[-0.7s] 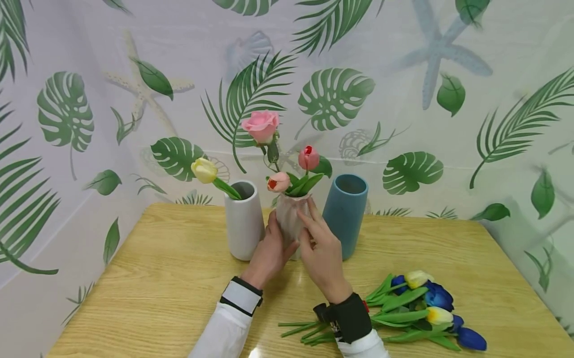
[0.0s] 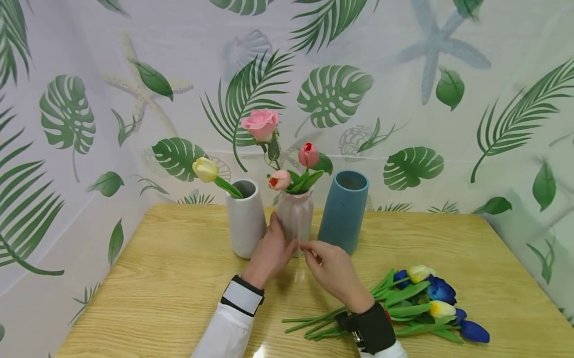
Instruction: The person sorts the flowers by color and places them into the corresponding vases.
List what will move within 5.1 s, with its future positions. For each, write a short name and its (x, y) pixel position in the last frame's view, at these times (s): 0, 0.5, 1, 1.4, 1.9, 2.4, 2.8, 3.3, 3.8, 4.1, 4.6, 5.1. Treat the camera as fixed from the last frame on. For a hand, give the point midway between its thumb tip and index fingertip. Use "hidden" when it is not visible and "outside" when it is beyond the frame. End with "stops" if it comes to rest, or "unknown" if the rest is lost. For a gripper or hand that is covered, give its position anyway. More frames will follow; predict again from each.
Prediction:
yellow tulip: (381, 290) (381, 290) (381, 290) (381, 292) (382, 285) (358, 256) (350, 256) (342, 251) (357, 238) (356, 249) (368, 254) (337, 261)
left hand: (294, 221) (294, 235) (290, 245) (289, 248) (288, 249) (285, 248) (284, 248) (284, 248) (284, 248) (276, 253) (249, 236) (255, 218)
right hand: (309, 244) (316, 271) (332, 295) (333, 299) (329, 288) (327, 245) (339, 240) (339, 239) (332, 239) (346, 238) (340, 232) (315, 229)

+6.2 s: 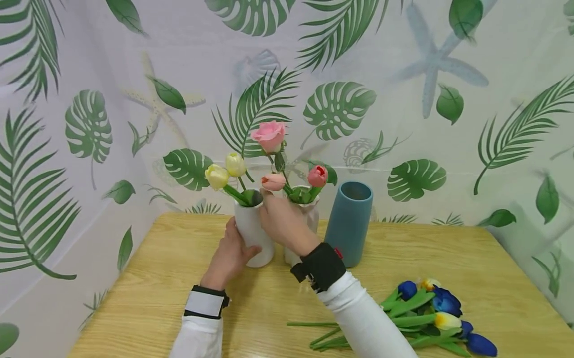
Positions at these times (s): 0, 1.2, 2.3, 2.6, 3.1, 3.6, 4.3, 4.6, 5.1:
yellow tulip: (401, 321) (401, 321) (404, 318) (398, 311) (382, 289) (375, 286) (373, 284) (375, 278) (363, 263)
right hand: (272, 198) (312, 281) (337, 311) (333, 297) (328, 265) (342, 249) (351, 258) (351, 248) (334, 251)

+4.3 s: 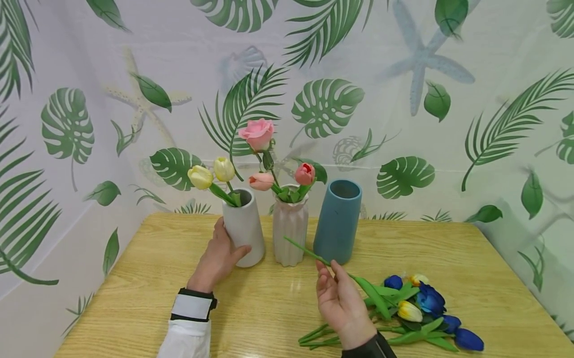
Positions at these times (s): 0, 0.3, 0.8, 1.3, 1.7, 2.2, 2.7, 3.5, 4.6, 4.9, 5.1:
yellow tulip: (361, 282) (363, 276) (351, 262) (350, 260) (350, 265) (370, 255) (340, 282) (290, 211) (233, 178) stops
right hand: (341, 256) (340, 246) (323, 250) (318, 250) (333, 249) (346, 242) (313, 239) (273, 201) (265, 209) (266, 229) (265, 245)

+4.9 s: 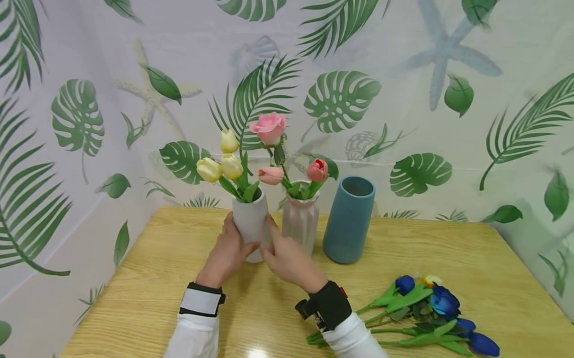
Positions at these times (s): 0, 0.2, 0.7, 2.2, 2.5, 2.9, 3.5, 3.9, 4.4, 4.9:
blue tulip: (383, 298) (383, 298) (383, 298) (384, 291) (380, 285) (370, 274) (365, 269) (365, 269) (357, 261) (358, 261)
right hand: (275, 225) (274, 242) (290, 271) (338, 295) (335, 273) (337, 259) (336, 256) (336, 257) (337, 252) (348, 250)

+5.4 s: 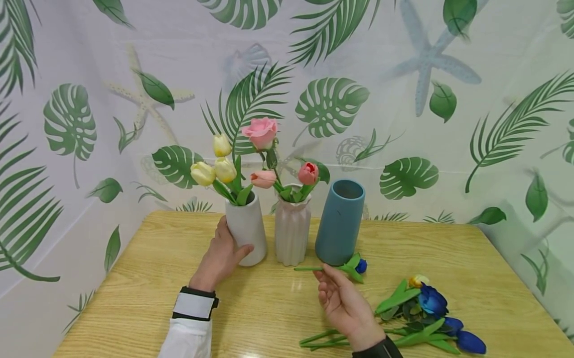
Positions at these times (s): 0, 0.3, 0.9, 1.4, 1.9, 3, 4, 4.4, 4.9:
blue tulip: (343, 267) (344, 264) (354, 256) (374, 245) (417, 275) (402, 193) (344, 190) stops
right hand: (329, 259) (329, 256) (329, 256) (335, 250) (364, 236) (371, 186) (361, 184) (357, 206) (354, 250)

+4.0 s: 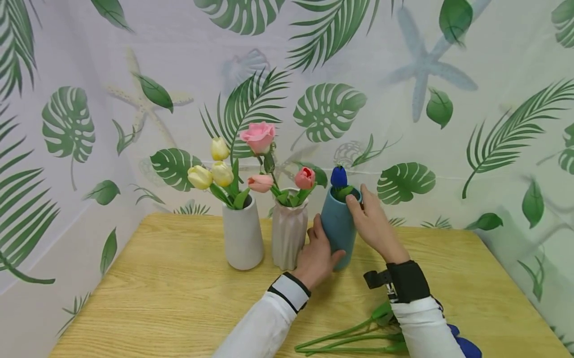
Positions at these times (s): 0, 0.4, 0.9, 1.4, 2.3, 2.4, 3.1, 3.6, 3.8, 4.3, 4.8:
yellow tulip: (381, 311) (381, 311) (381, 311) (381, 311) (387, 303) (385, 301) (386, 295) (381, 286) (380, 285) (366, 275) (358, 276)
left hand: (334, 227) (331, 235) (335, 250) (329, 257) (328, 264) (328, 264) (327, 267) (325, 266) (325, 266) (323, 263) (321, 259)
right hand: (358, 188) (354, 210) (351, 254) (355, 297) (349, 308) (347, 304) (345, 290) (345, 293) (346, 294) (337, 277) (336, 263)

